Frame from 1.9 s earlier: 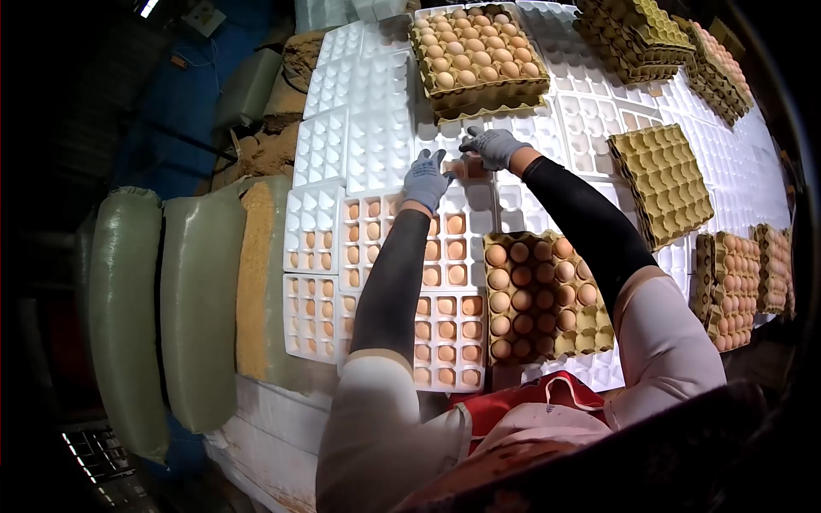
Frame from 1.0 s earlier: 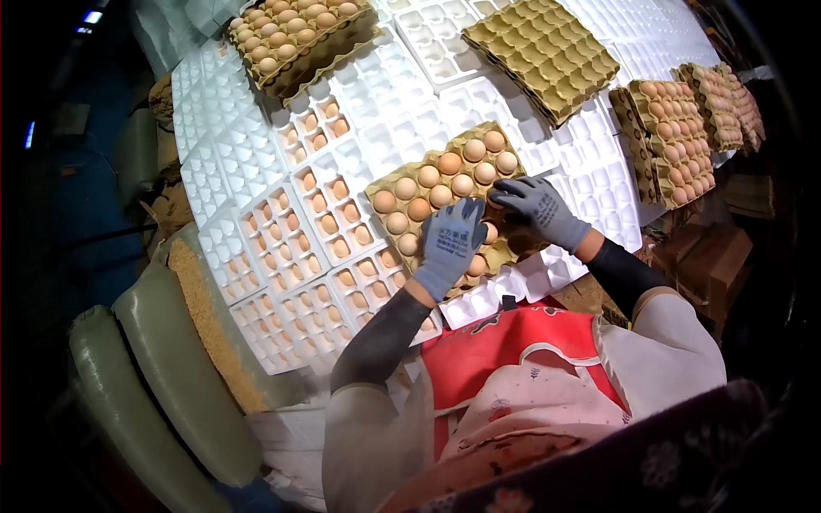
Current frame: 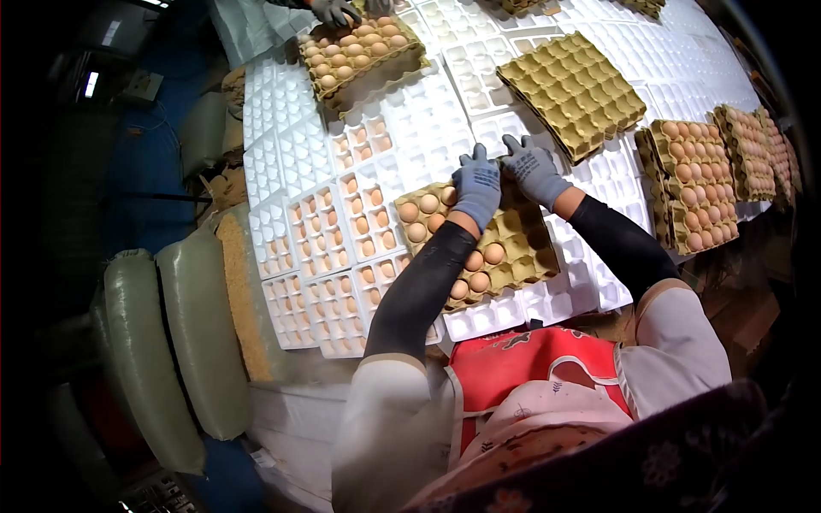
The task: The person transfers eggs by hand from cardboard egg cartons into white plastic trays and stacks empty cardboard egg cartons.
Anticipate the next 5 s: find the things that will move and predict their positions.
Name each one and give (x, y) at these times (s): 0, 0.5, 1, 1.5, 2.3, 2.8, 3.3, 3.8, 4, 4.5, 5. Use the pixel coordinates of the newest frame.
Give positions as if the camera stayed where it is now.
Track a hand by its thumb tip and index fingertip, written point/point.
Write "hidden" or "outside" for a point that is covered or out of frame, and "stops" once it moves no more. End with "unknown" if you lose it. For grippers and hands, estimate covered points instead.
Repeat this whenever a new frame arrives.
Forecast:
left hand: (499, 188)/(492, 170) (411, 137)/(397, 124) (439, 106)/(423, 90) (490, 304)/(484, 284) (451, 265)/(440, 238) (461, 243)/(456, 233) (302, 193)/(288, 187) (278, 156)/(268, 151) (312, 160)/(296, 152) (442, 308)/(432, 287) (425, 288)/(414, 266)
right hand: (512, 170)/(508, 164) (429, 121)/(436, 108) (455, 117)/(455, 99) (502, 268)/(489, 251) (475, 185)/(469, 169) (375, 178)/(370, 161) (286, 165)/(283, 158) (373, 173)/(371, 156) (440, 209)/(437, 186) (460, 303)/(451, 286) (453, 278)/(446, 268)

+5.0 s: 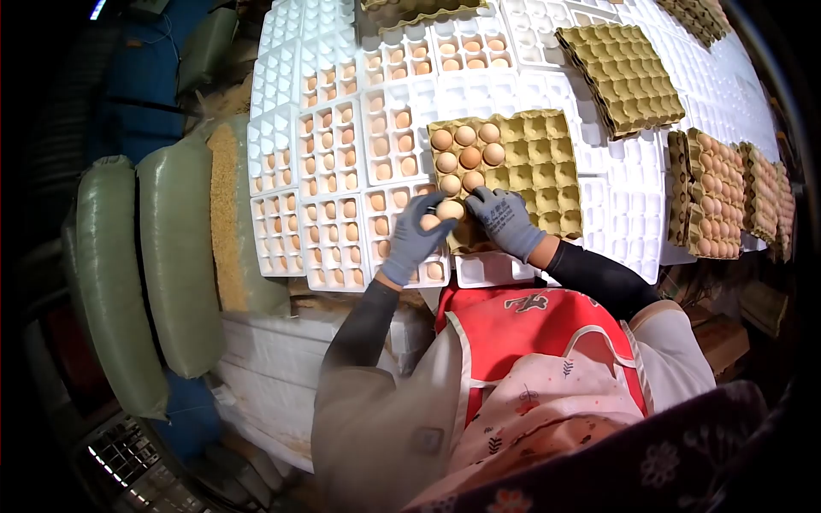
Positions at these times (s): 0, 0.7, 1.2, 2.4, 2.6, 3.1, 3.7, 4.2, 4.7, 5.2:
brown egg: (493, 154) (493, 154) (493, 154) (493, 154) (493, 154) (501, 148) (528, 131) hidden hidden hidden
brown egg: (470, 156) (470, 156) (470, 156) (470, 156) (470, 156) (470, 156) (513, 121) (497, 120) (334, 106) hidden
left hand: (451, 222)/(442, 196) (423, 190)/(407, 168) (266, 143)/(253, 136) (283, 106)/(268, 98) (301, 96)/(285, 89) (453, 176)/(448, 151) (439, 134)/(436, 109) (460, 137)/(458, 119) (269, 123)/(255, 118) (227, 126)/(234, 123)
right hand: (479, 218)/(475, 206) (480, 183)/(470, 170) (278, 144)/(280, 136) (478, 209)/(474, 188) (493, 217)/(492, 196) (505, 153)/(506, 130) (506, 131)/(505, 104) (500, 131)/(499, 107) (333, 110)/(322, 93) (264, 88)/(258, 75)

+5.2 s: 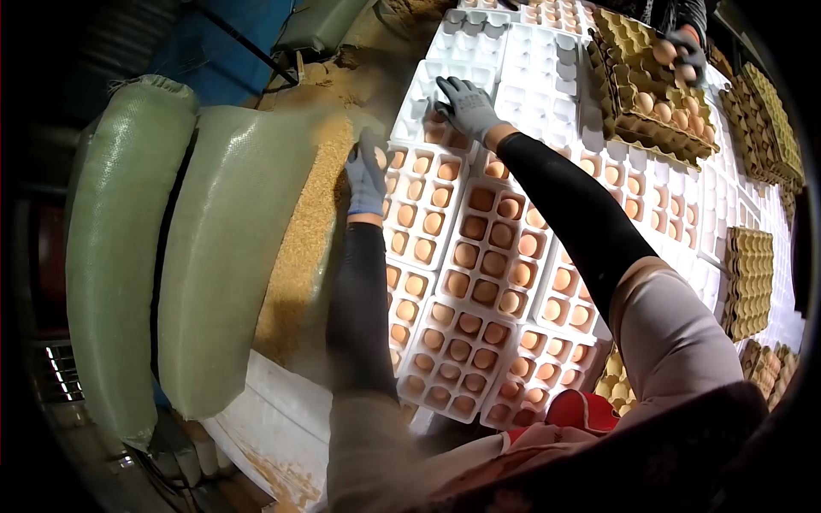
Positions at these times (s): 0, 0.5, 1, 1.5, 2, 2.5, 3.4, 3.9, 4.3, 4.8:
cardboard egg carton: (618, 378) (618, 378) (656, 353) (738, 265) (760, 259) (770, 268) stops
cardboard egg carton: (762, 371) (762, 371) (762, 371) (762, 371) (762, 371) (762, 371) (745, 396) (696, 361) stops
stack of empty cardboard egg cartons: (749, 282) (749, 282) (749, 282) (749, 282) (761, 276) stops
left hand: (369, 135)/(377, 135) (427, 125)/(414, 116) (631, 371)/(637, 330) (677, 427)/(680, 404) (708, 445)/(712, 429) (753, 404)/(756, 383) (755, 401)/(748, 388) (687, 408)/(684, 388) (666, 421)/(674, 409) (676, 402)/(688, 383)
right hand: (440, 111)/(437, 86) (668, 282)/(683, 256) (704, 366)/(712, 349) (772, 274)/(769, 271) (782, 282)/(774, 282) unknown

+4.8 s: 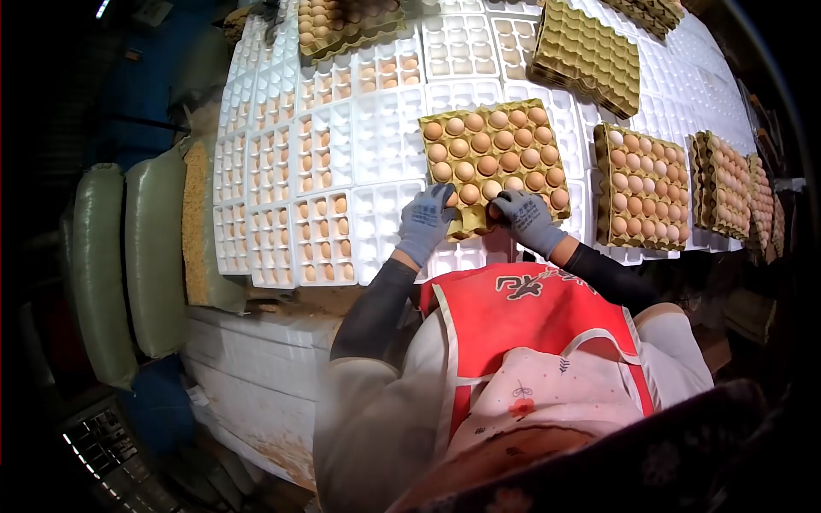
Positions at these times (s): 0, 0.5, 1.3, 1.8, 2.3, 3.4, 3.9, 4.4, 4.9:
left hand: (454, 207)/(450, 182) (468, 203)/(464, 185) (369, 263)/(366, 251) (454, 201)/(449, 174) (437, 158)/(431, 145) (419, 168)/(402, 148) (374, 235)/(370, 212) (426, 175)/(421, 149) (460, 130)/(461, 112)
right hand: (501, 218)/(500, 208) (500, 195)/(489, 183) (389, 252)/(371, 236) (524, 224)/(513, 207) (519, 196)/(515, 184) (445, 218)/(426, 197) (385, 209)/(372, 186) (493, 177)/(482, 159) (480, 146)/(477, 136)

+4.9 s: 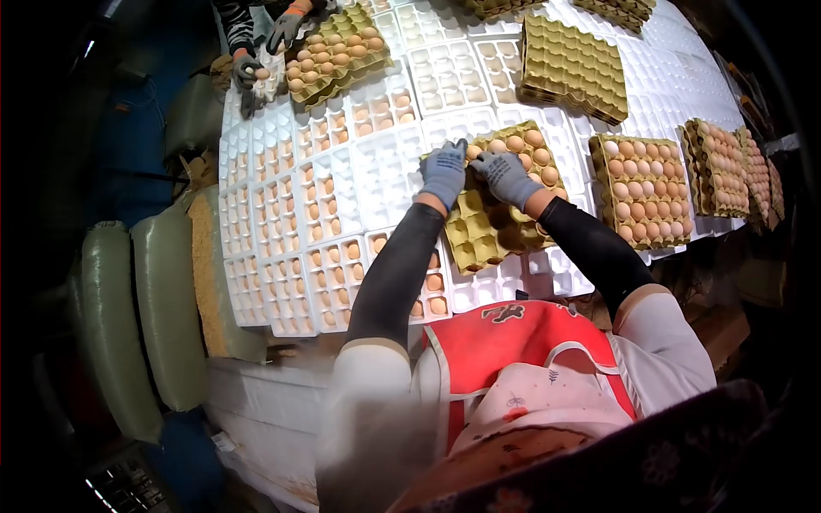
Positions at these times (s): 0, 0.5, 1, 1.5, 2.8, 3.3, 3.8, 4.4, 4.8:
left hand: (461, 165)/(460, 146) (435, 174)/(429, 158) (383, 224)/(370, 211) (331, 186)/(319, 175) (545, 196)/(536, 179) (532, 187)/(520, 166) (359, 183)/(353, 166) (338, 150)/(322, 142) (502, 150)/(499, 136)
right hand: (483, 178)/(479, 168) (476, 152)/(469, 145) (395, 198)/(386, 192) (376, 212)/(369, 187) (578, 170)/(566, 155) (549, 168)/(546, 150) (388, 159)/(377, 157) (421, 188)/(414, 165) (526, 164)/(525, 151)

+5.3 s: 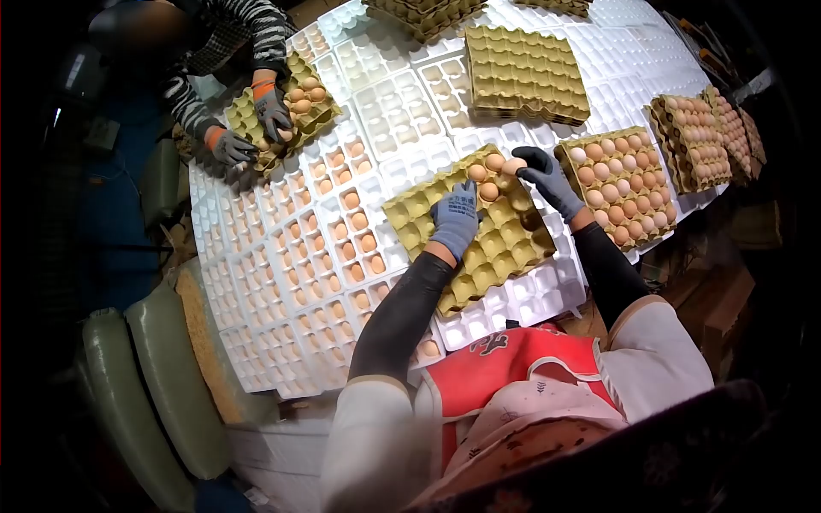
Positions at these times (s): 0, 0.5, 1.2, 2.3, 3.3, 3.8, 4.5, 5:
cardboard egg carton: (471, 228) (471, 228) (471, 228) (470, 224) (525, 66) (538, 70) stops
cardboard egg carton: (620, 187) (620, 187) (620, 187) (620, 187) (620, 187) (624, 189) (627, 190) (641, 189)
left hand: (483, 211)/(468, 191) (480, 168)/(477, 150) (356, 195)/(349, 185) (492, 182)/(477, 160) (542, 196)/(537, 183) (617, 204)/(605, 196) (616, 214)/(606, 190) (624, 243)/(615, 224)
right hand: (517, 168)/(513, 154) (513, 169)/(501, 144) (439, 185)/(434, 162) (521, 214)/(531, 187) (570, 68)/(576, 61) (658, 183)/(660, 180) (663, 172)/(663, 170) (636, 234)/(637, 218)

